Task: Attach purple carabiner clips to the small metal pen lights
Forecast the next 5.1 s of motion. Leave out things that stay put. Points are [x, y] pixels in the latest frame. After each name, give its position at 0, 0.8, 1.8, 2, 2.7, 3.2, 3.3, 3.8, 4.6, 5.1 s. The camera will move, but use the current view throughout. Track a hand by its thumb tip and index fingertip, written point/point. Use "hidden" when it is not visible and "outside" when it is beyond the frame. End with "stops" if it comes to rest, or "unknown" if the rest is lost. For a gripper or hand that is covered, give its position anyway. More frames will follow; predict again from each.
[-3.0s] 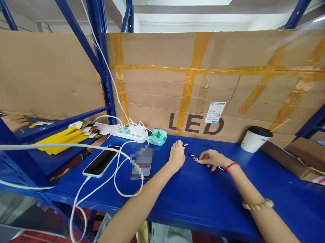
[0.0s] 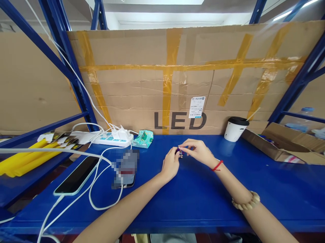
purple carabiner clip: [179, 148] [178, 149] [179, 155] stops
right hand: [180, 148]/[179, 149] [177, 150]/[178, 151] [181, 158]/[181, 158] [182, 158]/[181, 159] [179, 160]/[182, 161] stops

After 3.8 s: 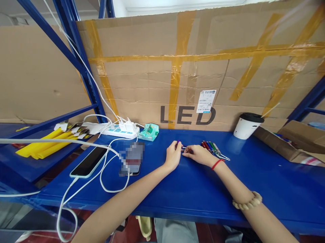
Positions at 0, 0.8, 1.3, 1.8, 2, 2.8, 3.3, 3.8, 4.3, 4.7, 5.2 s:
purple carabiner clip: [183, 149] [184, 150] [184, 150] [183, 149] [183, 150] [183, 140] [182, 142] [184, 143] [185, 148] stops
right hand: [183, 153]/[185, 155] [182, 154]/[185, 155] [183, 155]/[185, 155] [181, 155]/[183, 155] [181, 155]/[183, 156] [186, 139]/[184, 139] [184, 142]/[183, 144] [186, 142]/[186, 143] [189, 150]/[187, 150] stops

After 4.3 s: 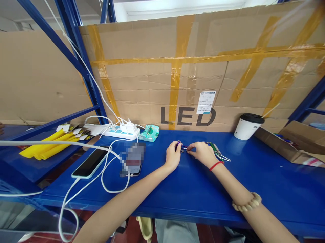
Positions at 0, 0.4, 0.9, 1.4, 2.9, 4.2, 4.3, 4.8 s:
left hand: [180, 143]/[182, 144] [181, 144]/[183, 145] [181, 144]/[184, 145] [181, 144]/[184, 145] [177, 143]/[180, 144] [178, 145]/[177, 150] stops
right hand: [189, 150]/[187, 151] [187, 151]/[187, 151] [187, 152]/[187, 152] [186, 142]/[185, 143] [186, 143]/[184, 143] [182, 152]/[179, 151] stops

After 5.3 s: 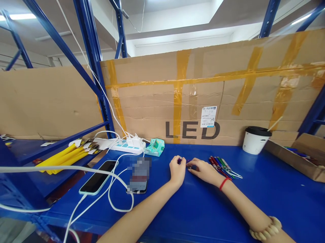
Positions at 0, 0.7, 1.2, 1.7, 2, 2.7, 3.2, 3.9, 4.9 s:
purple carabiner clip: hidden [189, 167] [189, 168] [189, 167] [189, 166] [189, 167] [191, 164] [192, 163] [187, 160]
left hand: [183, 158]/[182, 164] [184, 158]/[183, 165] [184, 159]/[184, 165] [184, 158]/[183, 164] [183, 159]/[183, 165] [184, 159]/[184, 165] [185, 159]/[185, 165] [185, 160]/[185, 166] [189, 162]/[188, 172]
right hand: [190, 169]/[185, 167] [191, 169]/[185, 166] [191, 168]/[185, 166] [191, 168]/[185, 166] [189, 166]/[185, 167] [191, 169]/[189, 169] [195, 167]/[190, 166] [195, 165]/[192, 163] [188, 159]/[187, 159]

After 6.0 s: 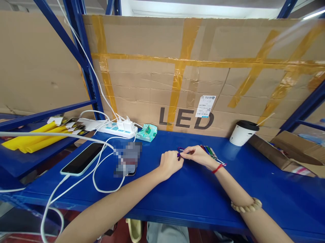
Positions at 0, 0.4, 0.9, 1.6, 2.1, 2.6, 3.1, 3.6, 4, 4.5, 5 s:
purple metal pen light: [179, 155] [180, 152] [181, 148] [181, 150] [180, 149] [179, 149] [179, 150] [177, 149] [182, 149] stops
purple carabiner clip: [181, 154] [181, 151] [182, 147] [183, 149] [183, 147] [181, 147] [181, 146] [180, 146] hidden hidden hidden
left hand: [181, 156]/[179, 159] [182, 149]/[184, 153] [179, 146]/[182, 152] [180, 147]/[180, 156] [181, 148]/[185, 152] [181, 150]/[184, 149] [181, 150]/[183, 149] [180, 148]/[182, 151] [179, 146]/[181, 150] [179, 149]/[180, 157] unknown
right hand: [179, 155]/[181, 157] [182, 151]/[183, 152] [183, 148]/[181, 146] [182, 152]/[183, 149] [183, 149]/[184, 149] [182, 149]/[183, 149] [182, 148]/[181, 147] [181, 147]/[180, 147] [193, 134]/[193, 141] [199, 133]/[207, 148] [195, 136]/[206, 151]

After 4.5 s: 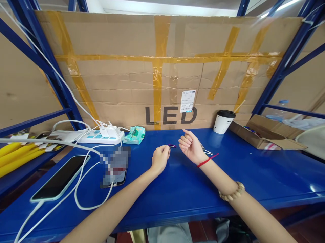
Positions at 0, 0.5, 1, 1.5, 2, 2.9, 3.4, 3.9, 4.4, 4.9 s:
right hand: [183, 128]/[193, 141] [180, 132]/[192, 144] [179, 134]/[192, 145] [180, 134]/[189, 145] [176, 139]/[177, 137] [171, 144]/[169, 136] [174, 142]/[174, 137] [174, 140]/[174, 138] [176, 137]/[179, 140] [184, 140]/[184, 142]

